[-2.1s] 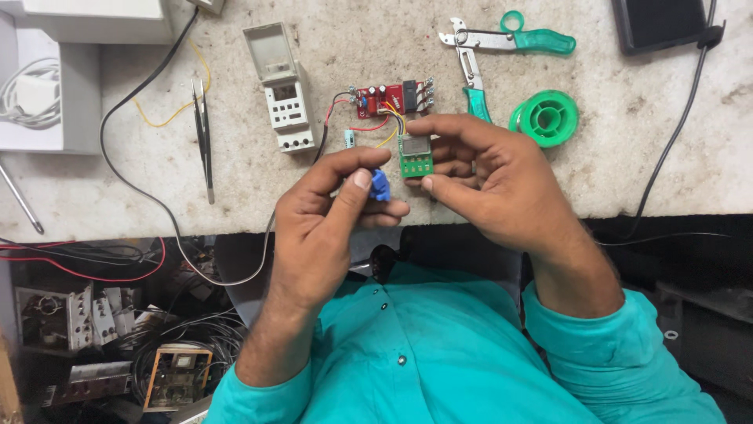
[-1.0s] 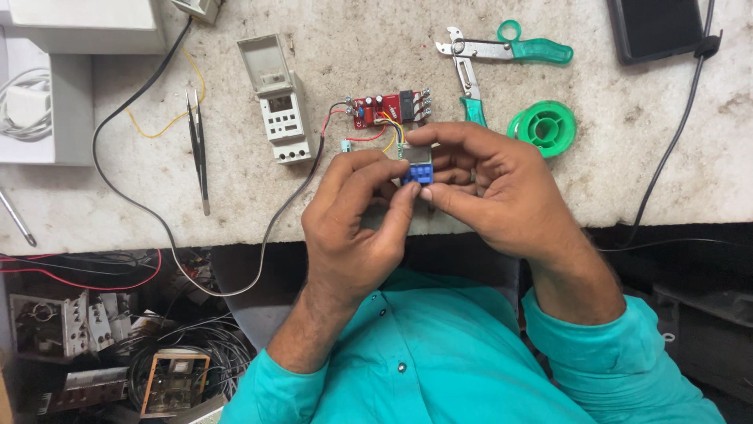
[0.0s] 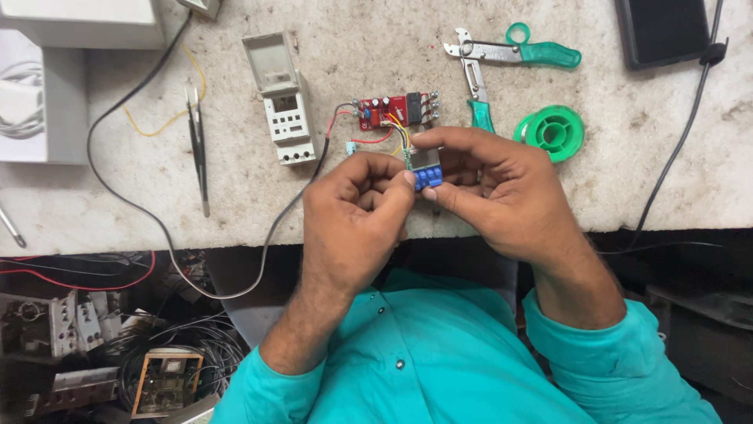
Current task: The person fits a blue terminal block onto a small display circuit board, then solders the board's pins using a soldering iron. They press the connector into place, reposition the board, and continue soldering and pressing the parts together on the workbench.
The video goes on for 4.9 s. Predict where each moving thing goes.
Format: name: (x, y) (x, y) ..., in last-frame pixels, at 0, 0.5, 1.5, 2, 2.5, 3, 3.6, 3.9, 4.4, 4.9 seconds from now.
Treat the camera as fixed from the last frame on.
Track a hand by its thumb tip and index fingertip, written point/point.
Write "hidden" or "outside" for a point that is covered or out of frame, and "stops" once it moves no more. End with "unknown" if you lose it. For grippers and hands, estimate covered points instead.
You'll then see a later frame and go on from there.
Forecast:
left hand: (408, 179)/(408, 178) (414, 190)/(407, 182) (411, 195)/(406, 176) (409, 187)/(406, 177) (411, 180)/(404, 183) stops

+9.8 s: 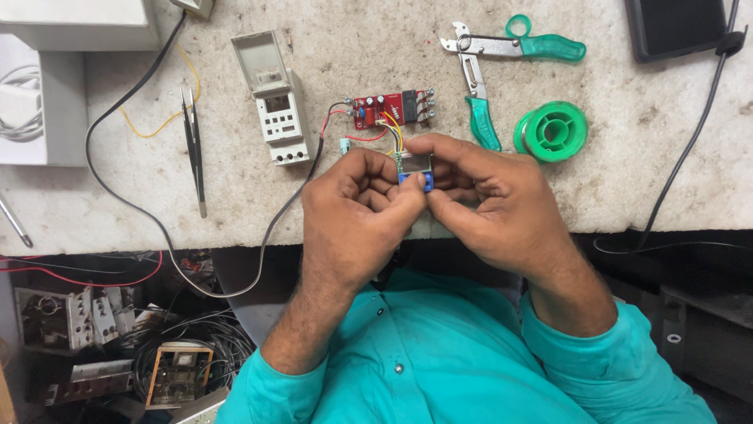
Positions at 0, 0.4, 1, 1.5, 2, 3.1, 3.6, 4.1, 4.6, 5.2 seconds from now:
left hand: (419, 177)/(403, 183) (419, 177)/(402, 183) (418, 177)/(402, 183) (418, 178)/(403, 184) (404, 190)/(401, 179) (410, 183)/(402, 176) (403, 188)/(401, 177) (403, 178)/(401, 177) (403, 179)/(402, 177) (412, 178)/(403, 179)

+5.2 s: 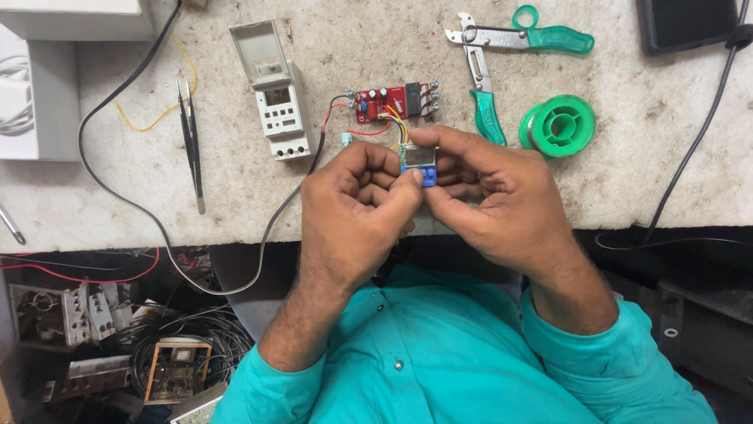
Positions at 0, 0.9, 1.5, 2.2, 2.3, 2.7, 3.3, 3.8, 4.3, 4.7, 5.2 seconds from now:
left hand: (415, 173)/(406, 174) (417, 170)/(405, 176) (404, 176)/(402, 176) (404, 176)/(403, 176) (403, 175)/(403, 176) (404, 172)/(403, 177) (403, 173)/(402, 178) (404, 174)/(403, 178) (404, 174)/(402, 178) (404, 175)/(402, 177) (404, 186)/(403, 177)

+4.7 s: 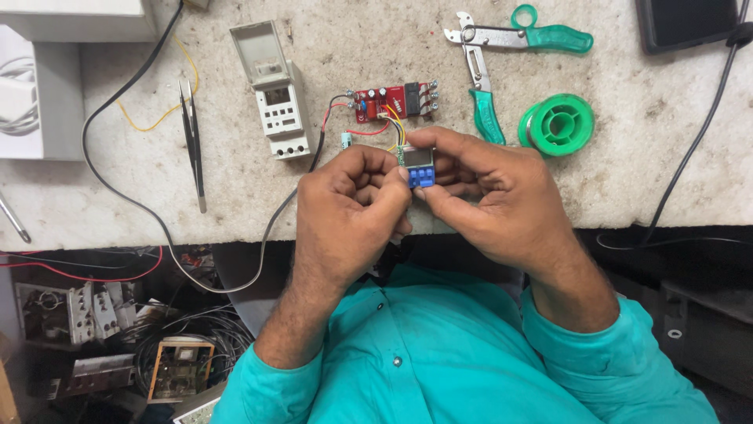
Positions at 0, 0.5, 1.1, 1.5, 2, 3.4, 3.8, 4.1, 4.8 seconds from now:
left hand: (403, 174)/(402, 176) (403, 185)/(402, 176) (406, 184)/(404, 175) (403, 183)/(402, 175) (404, 175)/(403, 175) (416, 172)/(402, 177) (417, 172)/(403, 177) (416, 172)/(402, 177) (423, 171)/(401, 177)

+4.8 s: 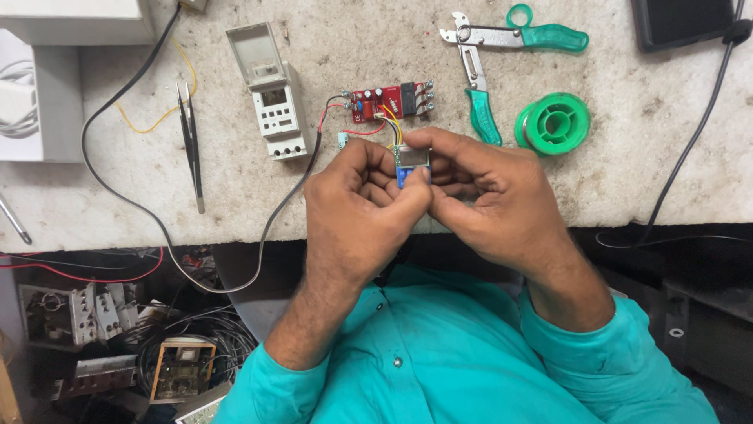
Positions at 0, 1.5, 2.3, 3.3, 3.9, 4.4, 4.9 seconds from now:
left hand: (420, 170)/(399, 177) (403, 186)/(400, 175) (402, 185)/(401, 176) (401, 177)/(400, 176) (400, 173)/(401, 176) (403, 184)/(400, 177) (403, 185)/(402, 176)

